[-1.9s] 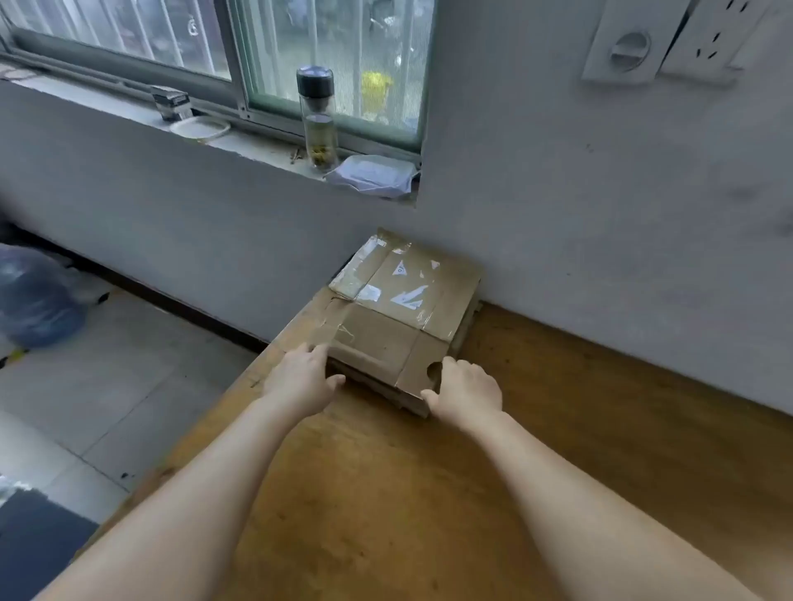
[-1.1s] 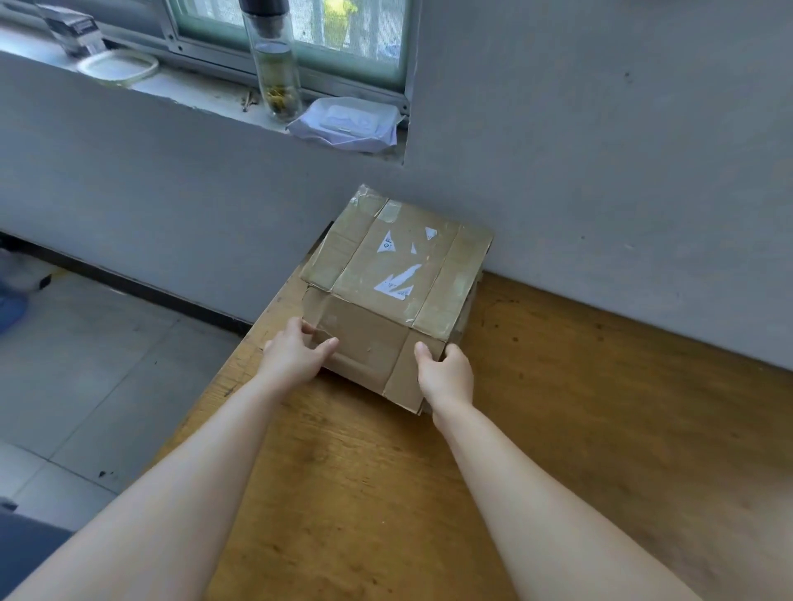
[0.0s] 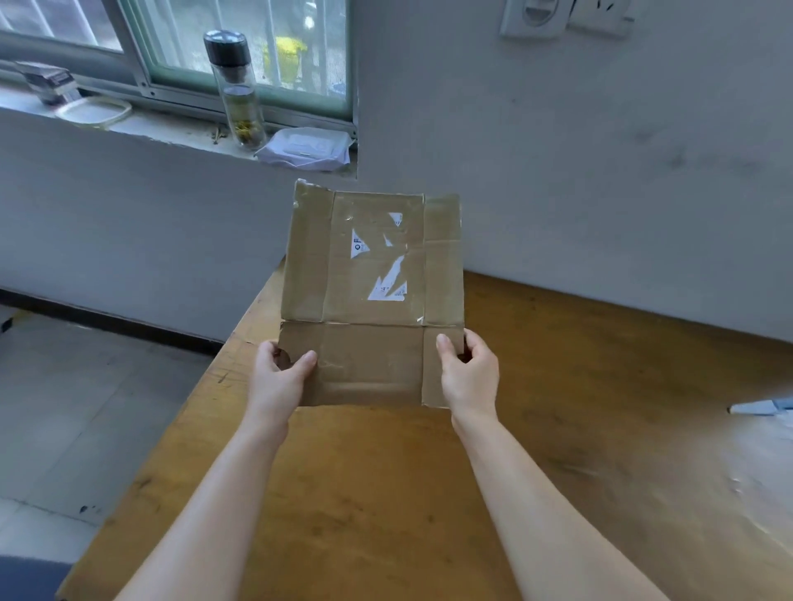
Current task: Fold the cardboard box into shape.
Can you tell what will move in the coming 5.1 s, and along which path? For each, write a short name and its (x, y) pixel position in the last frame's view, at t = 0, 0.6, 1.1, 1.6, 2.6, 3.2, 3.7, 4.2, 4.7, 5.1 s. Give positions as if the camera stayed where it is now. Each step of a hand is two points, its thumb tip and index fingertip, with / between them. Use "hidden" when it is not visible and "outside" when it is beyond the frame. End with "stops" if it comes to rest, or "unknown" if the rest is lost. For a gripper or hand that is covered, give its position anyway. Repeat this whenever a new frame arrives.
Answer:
brown cardboard box with torn white labels: (373, 297) (620, 434) outside outside outside outside outside outside outside outside
left hand: (312, 351)/(299, 343) (500, 484)/(488, 483) outside/(596, 584) outside outside outside outside outside outside outside
right hand: (443, 337)/(439, 342) (701, 467)/(710, 429) outside outside outside outside outside outside outside outside

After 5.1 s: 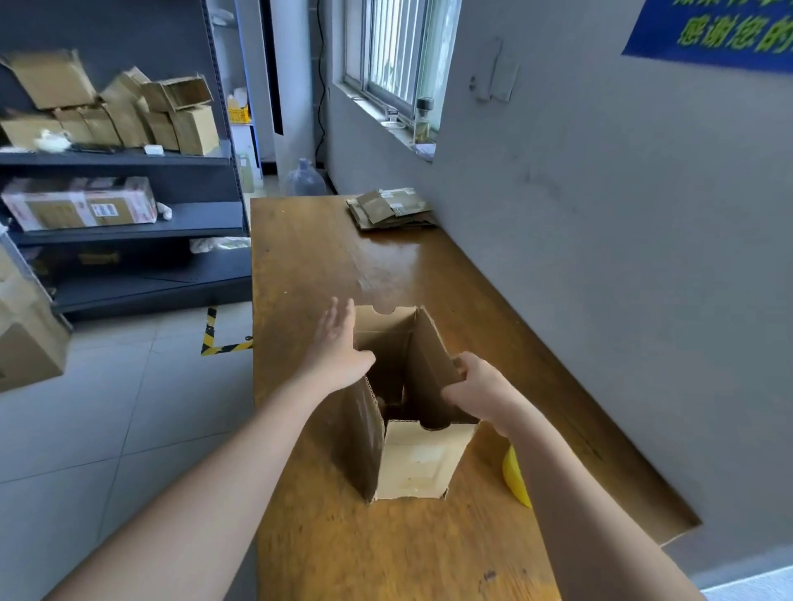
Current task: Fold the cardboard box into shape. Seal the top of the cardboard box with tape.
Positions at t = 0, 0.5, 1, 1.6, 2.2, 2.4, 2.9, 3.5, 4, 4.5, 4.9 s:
brown cardboard box with torn white labels: (409, 403) (405, 407) (400, 403) (394, 401) (395, 421) (394, 421) (393, 423) (393, 432) (395, 430) stops
yellowish roll of packing tape: (520, 477) (520, 477) (520, 477) (520, 477) (520, 477) (520, 477) (520, 477) (520, 477) (520, 477) (543, 463) (524, 372)
left hand: (367, 353)/(352, 295) (349, 359)/(356, 345) (355, 363)/(346, 347) (343, 381)/(353, 361) (372, 419)/(358, 396) (360, 412)/(353, 393) (360, 413)/(318, 343) (357, 411)/(345, 376) (356, 400)/(344, 362) (415, 398)/(393, 373) (423, 377)/(403, 354)
right hand: (446, 394)/(447, 360) (458, 347)/(467, 342) (456, 354)/(473, 342) (458, 381)/(436, 369) (442, 417)/(440, 401) (446, 402)/(446, 390) (437, 400)/(452, 376) (433, 400)/(430, 375) (442, 427)/(468, 376) (525, 481)/(520, 465) (519, 375)/(521, 372)

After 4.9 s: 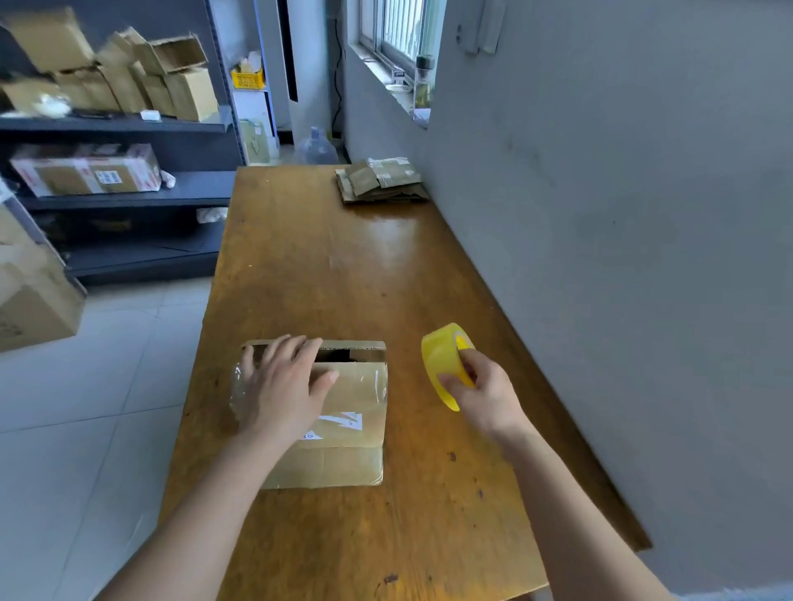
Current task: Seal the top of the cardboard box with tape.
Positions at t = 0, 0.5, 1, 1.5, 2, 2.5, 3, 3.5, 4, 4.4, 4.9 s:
yellowish roll of packing tape: (449, 366) (345, 298) (258, 304) (241, 282) (296, 338) (272, 337) (263, 342) (260, 342) (260, 344) (261, 344) (258, 349)
left hand: (332, 365)/(318, 339) (343, 308)/(349, 296) (264, 267)/(262, 279) (220, 260)/(221, 273) (232, 324)/(236, 333) (221, 355)/(224, 362) (225, 370)/(226, 379) (226, 375)/(229, 383) (239, 379)/(243, 388) (246, 377)/(250, 395) (237, 381)/(242, 389)
right hand: (440, 370)/(445, 366) (354, 317)/(362, 304) (288, 307)/(310, 307) (277, 259)/(323, 287) (291, 305)/(341, 320) (274, 308)/(316, 329) (254, 314)/(303, 323) (245, 316)/(295, 328) (239, 319)/(286, 327) (243, 318)/(293, 324) (242, 319)/(294, 325)

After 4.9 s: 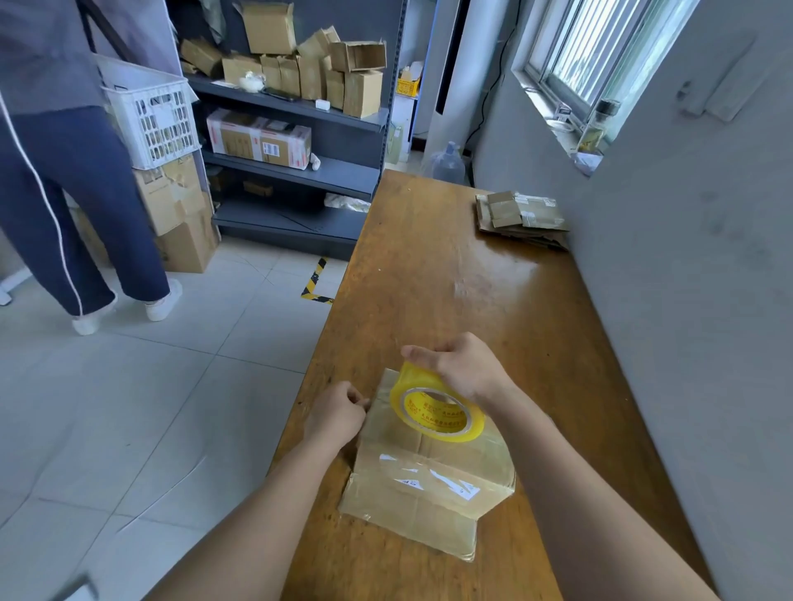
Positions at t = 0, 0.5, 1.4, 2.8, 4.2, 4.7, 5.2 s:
brown cardboard box with torn white labels: (428, 465) (428, 465) (433, 463) (447, 467) (454, 467) (459, 467) (452, 448)
yellowish roll of packing tape: (437, 403) (437, 404) (502, 430) (593, 494) (558, 505) (559, 502) (539, 510)
left hand: (360, 394)/(362, 404) (369, 363)/(377, 359) (384, 370)/(383, 370) (390, 379)/(411, 371) (398, 379)/(409, 360) (505, 432)/(462, 375) (486, 427)/(475, 382)
right hand: (402, 347)/(454, 372) (403, 346)/(455, 371) (467, 367)/(498, 404) (546, 424)/(589, 466) (531, 439)/(545, 446) (530, 436)/(545, 455) (515, 440)/(542, 479)

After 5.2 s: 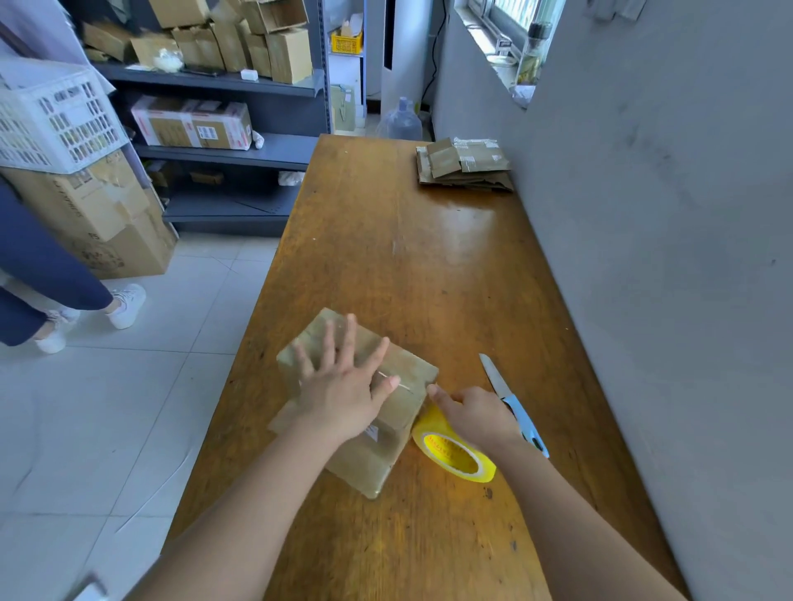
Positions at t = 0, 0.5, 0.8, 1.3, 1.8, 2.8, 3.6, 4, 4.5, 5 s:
brown cardboard box with torn white labels: (357, 399) (347, 376) (345, 366) (347, 356) (343, 337) stops
yellowish roll of packing tape: (454, 444) (422, 453) (405, 451) (394, 455) (390, 453) (363, 439) (355, 438) (349, 441) stops
knife with light blue handle: (513, 403) (513, 403) (513, 403) (513, 403) (513, 403) (508, 401) (455, 379) (412, 405) (412, 400) (414, 408)
left hand: (396, 374)/(386, 332) (403, 381)/(373, 337) (391, 388)/(368, 332) (389, 388)/(379, 334) (353, 383)/(355, 355) (367, 408)/(348, 375) (368, 414)/(338, 378) (364, 416)/(330, 355) stops
right hand: (429, 382)/(455, 414) (416, 412)/(409, 419) (393, 414)/(397, 419) (383, 430)/(386, 428) (370, 438)/(375, 431) (497, 418)/(520, 397) (458, 398)/(456, 390) (421, 398)/(413, 396) (419, 412)/(421, 418) (433, 401)/(428, 402)

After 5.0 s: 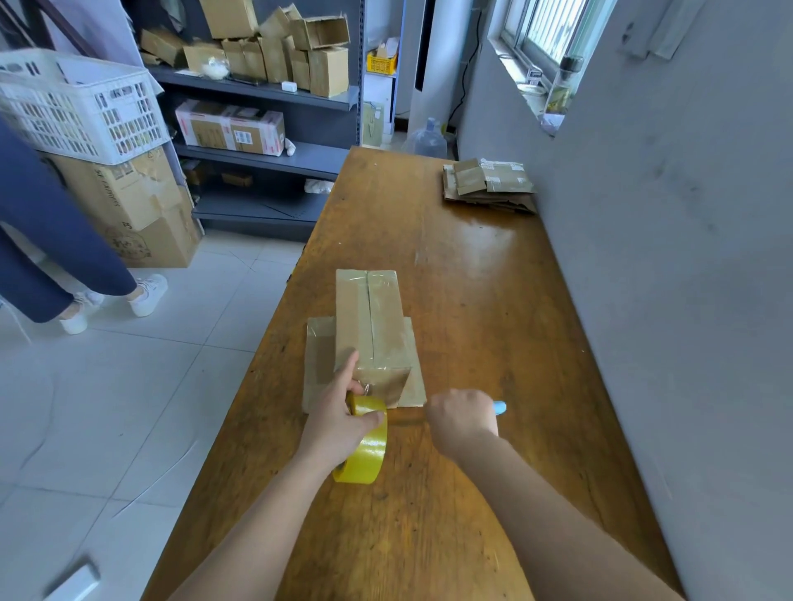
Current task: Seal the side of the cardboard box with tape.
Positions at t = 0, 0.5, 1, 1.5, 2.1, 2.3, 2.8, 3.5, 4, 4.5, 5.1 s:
yellowish roll of packing tape: (362, 439) (355, 437) (350, 436) (347, 438) (345, 442) (346, 426) (341, 368) (362, 341) (411, 306) (449, 322) (438, 337)
knife with light blue handle: (434, 410) (439, 466) stops
left hand: (382, 410)/(353, 348) (374, 406)/(346, 344) (364, 406)/(339, 347) (362, 413)/(338, 373) (361, 413)/(349, 384) (358, 401)/(343, 364) (318, 331)/(312, 296) (328, 286)/(331, 305) (316, 265)/(320, 286) (296, 291)/(304, 304) (297, 334)/(307, 345)
right hand: (450, 407)/(444, 408) (426, 450)/(430, 435) (367, 385)/(372, 347) (362, 390)/(369, 350) (380, 386)/(373, 328) (371, 344)/(388, 365) (338, 338)/(338, 314) (345, 303)/(360, 269) (384, 273)/(431, 306) (415, 283)/(440, 304) (401, 306)/(431, 303)

